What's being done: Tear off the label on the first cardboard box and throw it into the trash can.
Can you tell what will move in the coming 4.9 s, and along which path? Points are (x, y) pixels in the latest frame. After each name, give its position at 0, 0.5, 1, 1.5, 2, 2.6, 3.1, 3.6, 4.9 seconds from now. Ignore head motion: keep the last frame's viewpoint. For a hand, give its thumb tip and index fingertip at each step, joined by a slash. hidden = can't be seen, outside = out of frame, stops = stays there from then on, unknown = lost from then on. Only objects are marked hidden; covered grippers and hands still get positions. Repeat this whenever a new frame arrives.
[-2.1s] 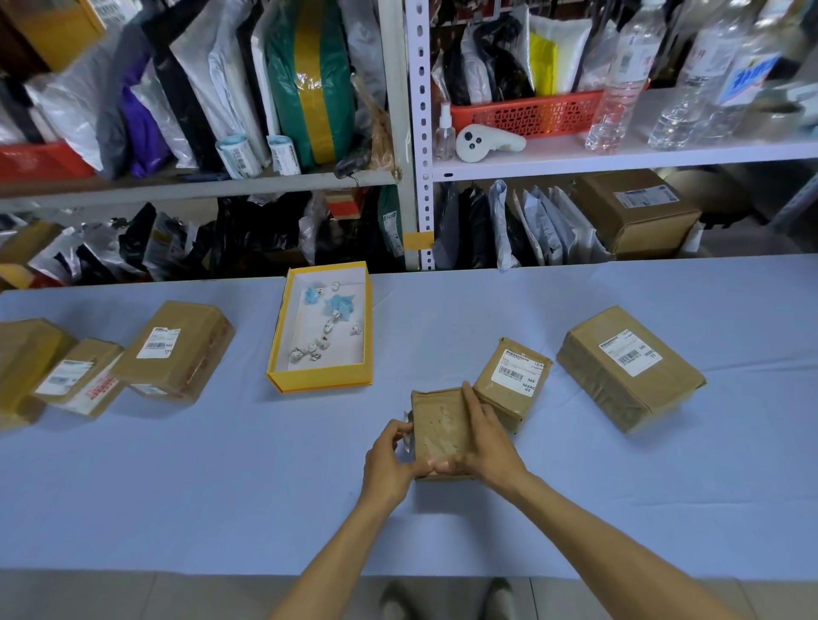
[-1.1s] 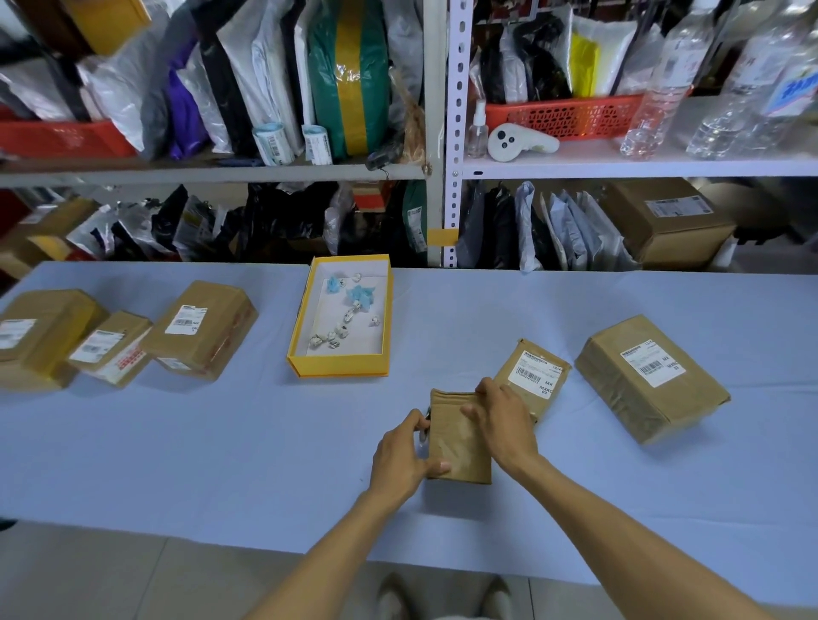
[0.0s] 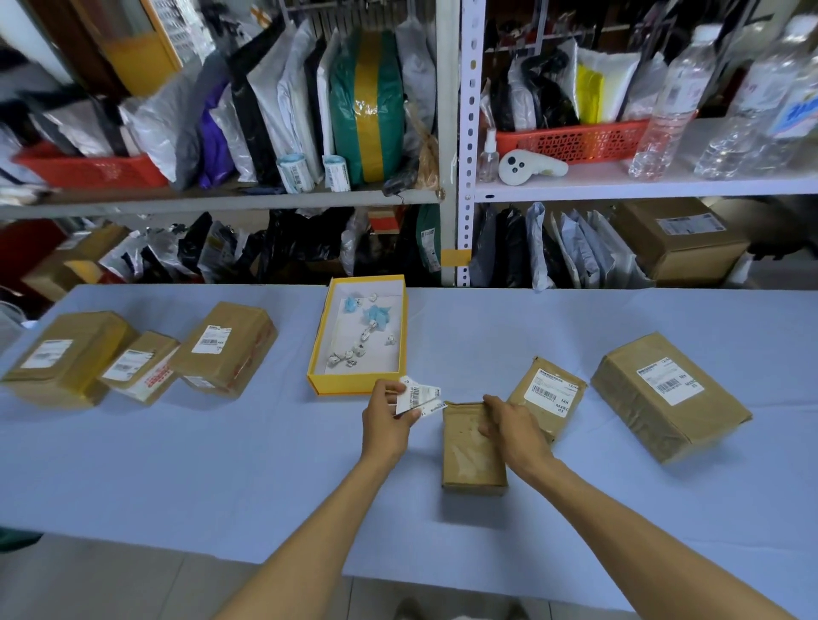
white barcode label: (419, 398) (453, 397) (477, 395) (493, 376) (485, 375) (505, 373) (587, 369) outside outside
left hand: (417, 411)/(405, 392) (456, 412)/(444, 391) (485, 394)/(477, 381) (478, 375)/(493, 369) (489, 375)/(481, 379) (505, 381)/(501, 371) (585, 370)/(591, 365) (808, 426)/outside outside
right hand: (487, 413)/(486, 419) (468, 407)/(461, 391) (486, 398)/(482, 393) (510, 382)/(506, 370) (492, 372)/(485, 375) (507, 381)/(509, 369) (598, 376)/(599, 361) (814, 431)/outside outside

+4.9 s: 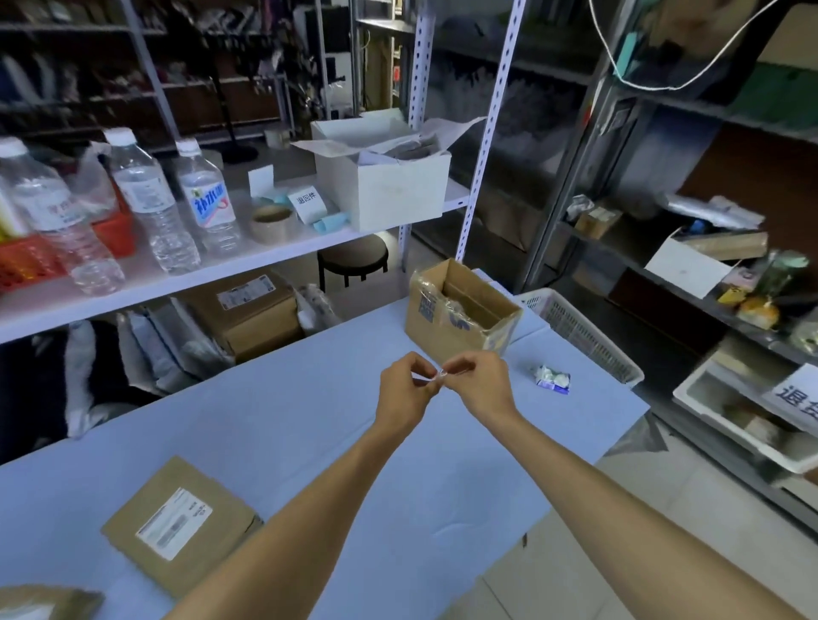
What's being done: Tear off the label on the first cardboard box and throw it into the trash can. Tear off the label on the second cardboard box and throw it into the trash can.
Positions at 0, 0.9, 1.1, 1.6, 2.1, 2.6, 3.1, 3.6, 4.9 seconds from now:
small brown cardboard box: (45, 606) (45, 606) (45, 606) (45, 606) (45, 606) (45, 606) outside outside outside
white barcode label: (440, 376) (485, 305) (485, 305) hidden hidden hidden hidden hidden hidden
left hand: (444, 377)/(435, 375) (471, 285)/(467, 290) (465, 285)/(461, 290) (327, 345)/(314, 352) outside outside outside outside outside
right hand: (438, 377)/(443, 370) (502, 279)/(491, 285) (498, 279)/(487, 284) (362, 339)/(340, 342) (115, 598)/outside outside outside outside outside

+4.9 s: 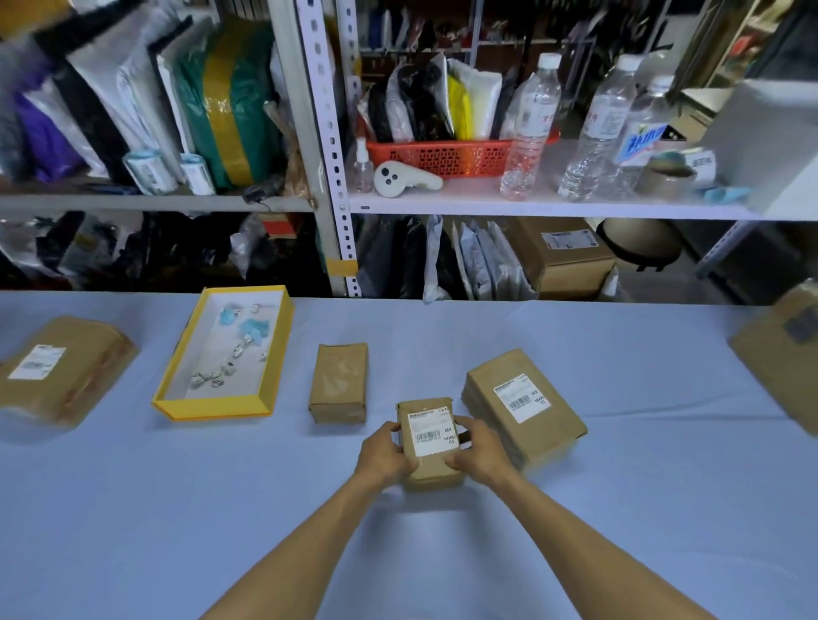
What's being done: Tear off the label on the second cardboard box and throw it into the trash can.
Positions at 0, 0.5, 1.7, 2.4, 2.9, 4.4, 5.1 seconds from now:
left hand: (414, 461)/(402, 428) (407, 458)/(405, 408) (408, 465)/(408, 412) (417, 459)/(413, 410) (410, 468)/(416, 423) (401, 444)/(407, 417) (411, 425)/(412, 416)
right hand: (451, 461)/(444, 422) (440, 460)/(438, 413) (433, 466)/(441, 416) stops

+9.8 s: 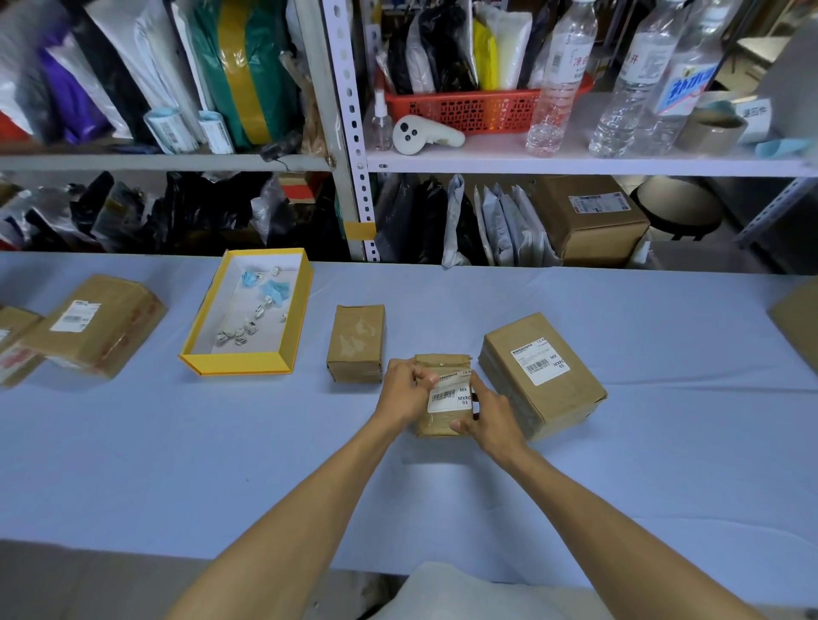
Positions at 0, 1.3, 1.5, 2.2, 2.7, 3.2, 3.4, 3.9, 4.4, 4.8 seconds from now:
small brown cardboard box: (442, 395) (444, 396) (445, 399) (445, 401) (444, 398) (438, 398) (443, 398) (442, 398) (439, 375) (440, 345)
white barcode shipping label: (450, 390) (455, 386) (444, 363) (402, 341) (398, 342) (394, 340) (393, 337) (390, 338) (400, 315) (411, 304)
left hand: (434, 375)/(435, 385) (436, 367)/(438, 377) (422, 358)/(423, 364) (422, 414)/(409, 354) (422, 419)/(406, 353) (430, 411)/(400, 353) (436, 408)/(403, 351) (430, 412)/(400, 351) (424, 387)/(404, 330) (421, 369)/(418, 312)
right hand: (456, 426)/(455, 381) (463, 432)/(457, 385) (452, 431)/(466, 377) (443, 409)/(456, 369) (436, 424)/(465, 357) (424, 396)/(460, 363) (465, 376)/(470, 363) (464, 387)/(463, 358) (459, 394)/(455, 351) (452, 341)/(440, 367)

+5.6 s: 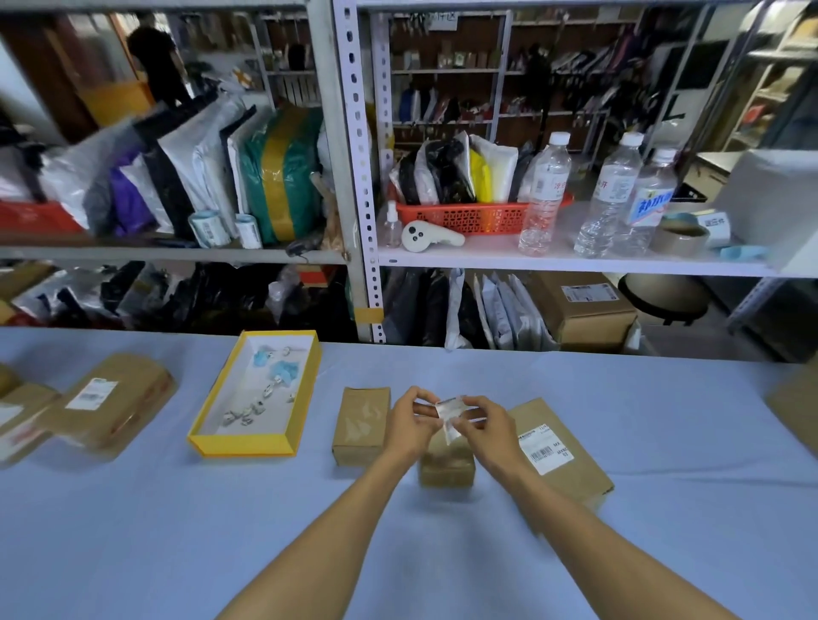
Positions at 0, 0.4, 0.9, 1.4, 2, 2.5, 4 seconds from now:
white barcode shipping label: (452, 415) (450, 429) (461, 438) (470, 439) (452, 424) (466, 442) (446, 437)
left hand: (434, 426)/(438, 407) (444, 440)/(442, 425) (450, 439)/(446, 439) (463, 434)/(471, 440) (453, 439)/(452, 442) (476, 446)/(468, 454) (446, 435)/(429, 422)
right hand: (453, 422)/(460, 403) (462, 442)/(459, 432) (461, 453)/(464, 436) (466, 438)/(473, 437) (461, 423)/(451, 422) (468, 439)/(467, 436) (447, 438)/(444, 436)

